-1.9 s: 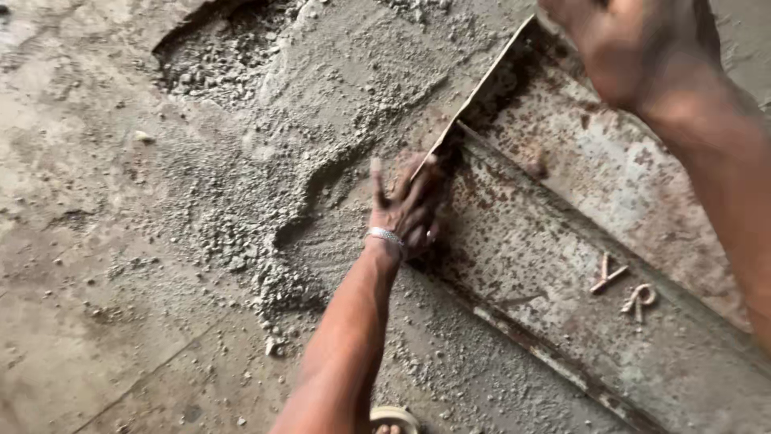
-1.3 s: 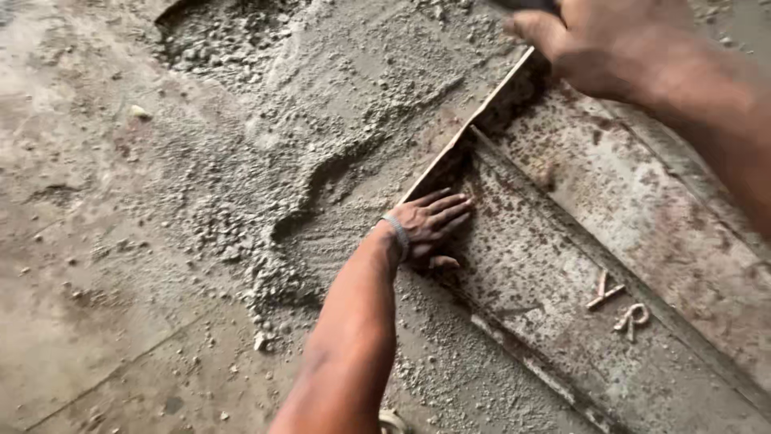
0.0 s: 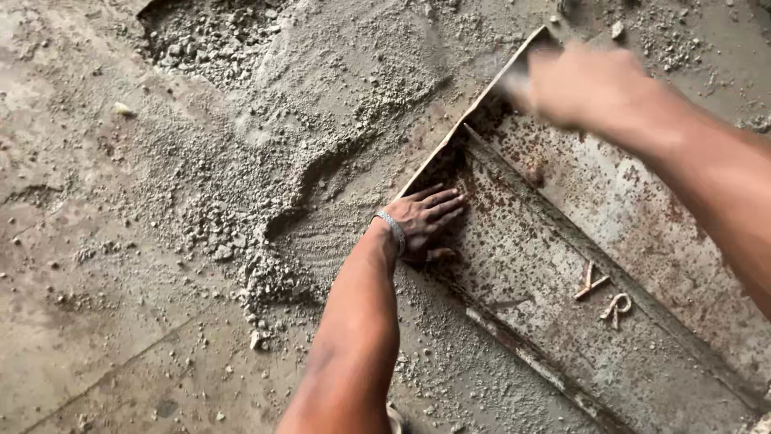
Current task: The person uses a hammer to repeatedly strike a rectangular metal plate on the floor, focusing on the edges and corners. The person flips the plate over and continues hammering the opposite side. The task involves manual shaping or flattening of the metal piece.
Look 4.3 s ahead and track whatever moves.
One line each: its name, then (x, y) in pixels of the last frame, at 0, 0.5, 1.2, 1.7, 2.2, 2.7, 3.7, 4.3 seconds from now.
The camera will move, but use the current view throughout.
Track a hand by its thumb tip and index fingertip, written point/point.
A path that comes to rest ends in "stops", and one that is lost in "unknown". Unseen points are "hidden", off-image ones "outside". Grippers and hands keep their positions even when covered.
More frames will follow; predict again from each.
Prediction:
hammer with dark handle: (508, 84) (499, 89) (486, 97) (550, 200) (516, 342) (525, 346) (548, 346) (554, 375)
left hand: (448, 253)/(457, 204) (445, 245)/(457, 199) (445, 248)/(456, 204) (444, 236)/(457, 198) (433, 216)/(454, 187) (439, 224)/(457, 195) (448, 230)/(433, 207) (517, 340)/(545, 283)
right hand: (503, 108)/(534, 116) (529, 100)/(561, 110) (504, 105)/(539, 120) (585, 251)/(596, 250) (526, 410)/(534, 402) (518, 398)/(514, 403) (556, 420)/(549, 433) outside

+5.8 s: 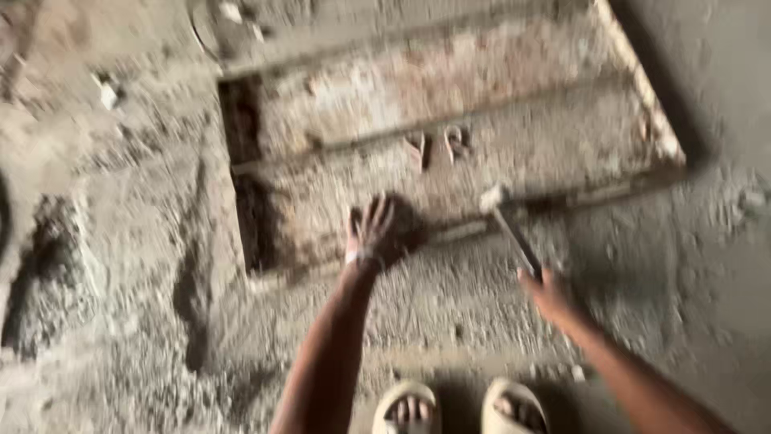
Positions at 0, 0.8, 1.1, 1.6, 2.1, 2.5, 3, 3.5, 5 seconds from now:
hammer with dark handle: (514, 235) (641, 196) (695, 192) (659, 267) stops
rusty rectangular metal plate: (436, 127) (436, 127) (436, 127) (434, 113) (434, 127) (452, 153) (452, 35) (429, 39) (432, 151)
left hand: (418, 254)/(400, 204) (419, 258)/(394, 204) (418, 254)/(394, 201) (406, 246)/(404, 218) (400, 251)/(378, 243) (390, 214)/(344, 207) (346, 32)/(299, 29) (370, 23)/outside (411, 40)/(347, 36)
right hand: (520, 280)/(531, 295) (629, 234)/(647, 246) (682, 223)/(697, 223) (460, 233)/(461, 205) (462, 241)/(479, 214) (498, 225)/(537, 187) (412, 71)/(456, 50) (393, 7)/outside (446, 30)/(507, 38)

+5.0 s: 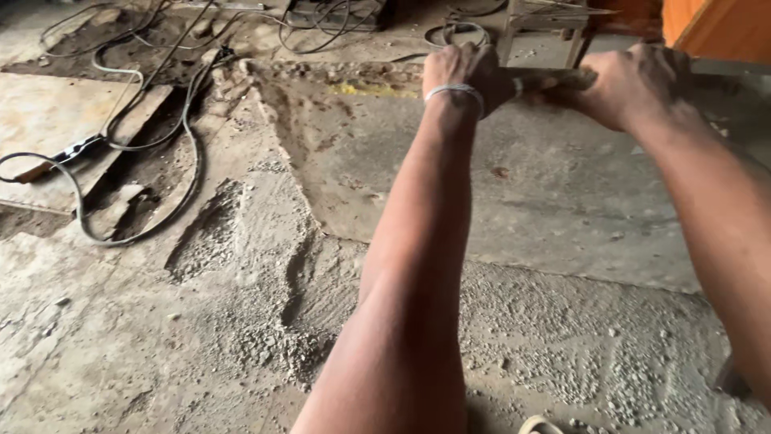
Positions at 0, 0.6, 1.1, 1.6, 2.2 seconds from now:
rusty rectangular metal plate: (524, 181) (522, 164) (525, 173) (513, 179) (520, 170)
left hand: (531, 81)/(490, 76) (522, 82)/(466, 74) (517, 84)/(468, 84) (507, 88)/(467, 79) (502, 93)/(479, 71)
right hand: (557, 85)/(603, 103) (551, 91)/(602, 94) (548, 92)/(596, 98) (535, 102)/(585, 102) (541, 90)/(586, 84)

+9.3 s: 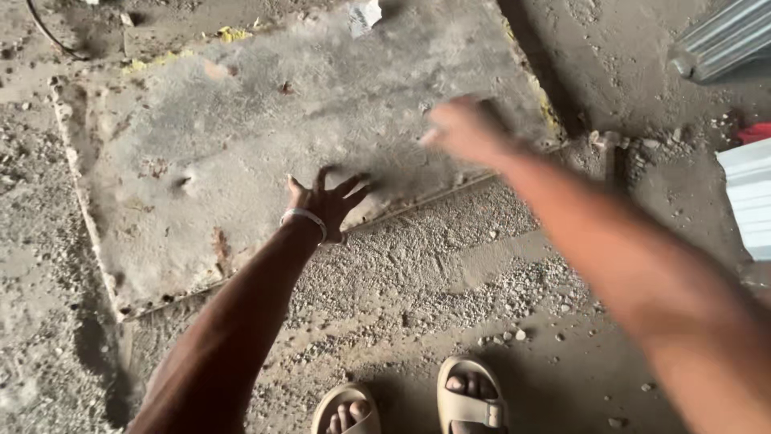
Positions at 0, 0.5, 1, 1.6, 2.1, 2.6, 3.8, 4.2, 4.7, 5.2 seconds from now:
hammer with dark handle: (610, 166) (633, 179) (643, 145) (587, 163) (669, 118) (715, 82) (568, 166) (620, 139) (671, 103) (537, 171)
left hand: (350, 250)/(376, 187) (360, 235)/(379, 178) (379, 233)/(397, 180) (385, 230)/(401, 184) (381, 232)/(401, 185) (377, 230)/(398, 186) (382, 229)/(397, 184) (382, 229)/(401, 185) (377, 228)/(400, 186) (370, 228)/(397, 186)
right hand: (438, 141)/(443, 124) (611, 214)/(634, 215) (616, 163)/(614, 184) (564, 195)/(571, 209) (614, 154)/(612, 175) (648, 117)/(643, 143) (564, 207)/(567, 215) (585, 171)/(584, 185) (604, 143)/(607, 158) (536, 213)/(542, 220)

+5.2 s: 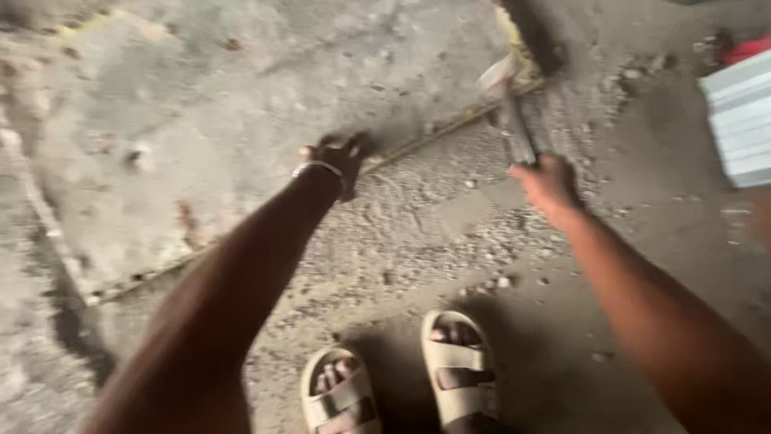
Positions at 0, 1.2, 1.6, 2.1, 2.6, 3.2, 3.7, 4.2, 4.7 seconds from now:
hammer with dark handle: (516, 123) (477, 166) (553, 60) (443, 147) (433, 173) (483, 90) (467, 91) (407, 173) (392, 209)
left hand: (348, 195)/(373, 150) (330, 218)/(339, 163) (329, 212)/(339, 165) (317, 211)/(336, 162) (321, 229)/(323, 170) (300, 225)/(326, 179) (308, 229)/(303, 174) (304, 230)/(297, 172) (302, 227)/(297, 171)
right hand: (516, 169)/(523, 175) (479, 185)/(488, 202) (513, 112)/(514, 144) (448, 181)/(460, 197) (443, 186)/(457, 208) (450, 149)/(455, 181) (445, 152)/(446, 173) (421, 206)/(441, 221) (401, 235)/(421, 240)

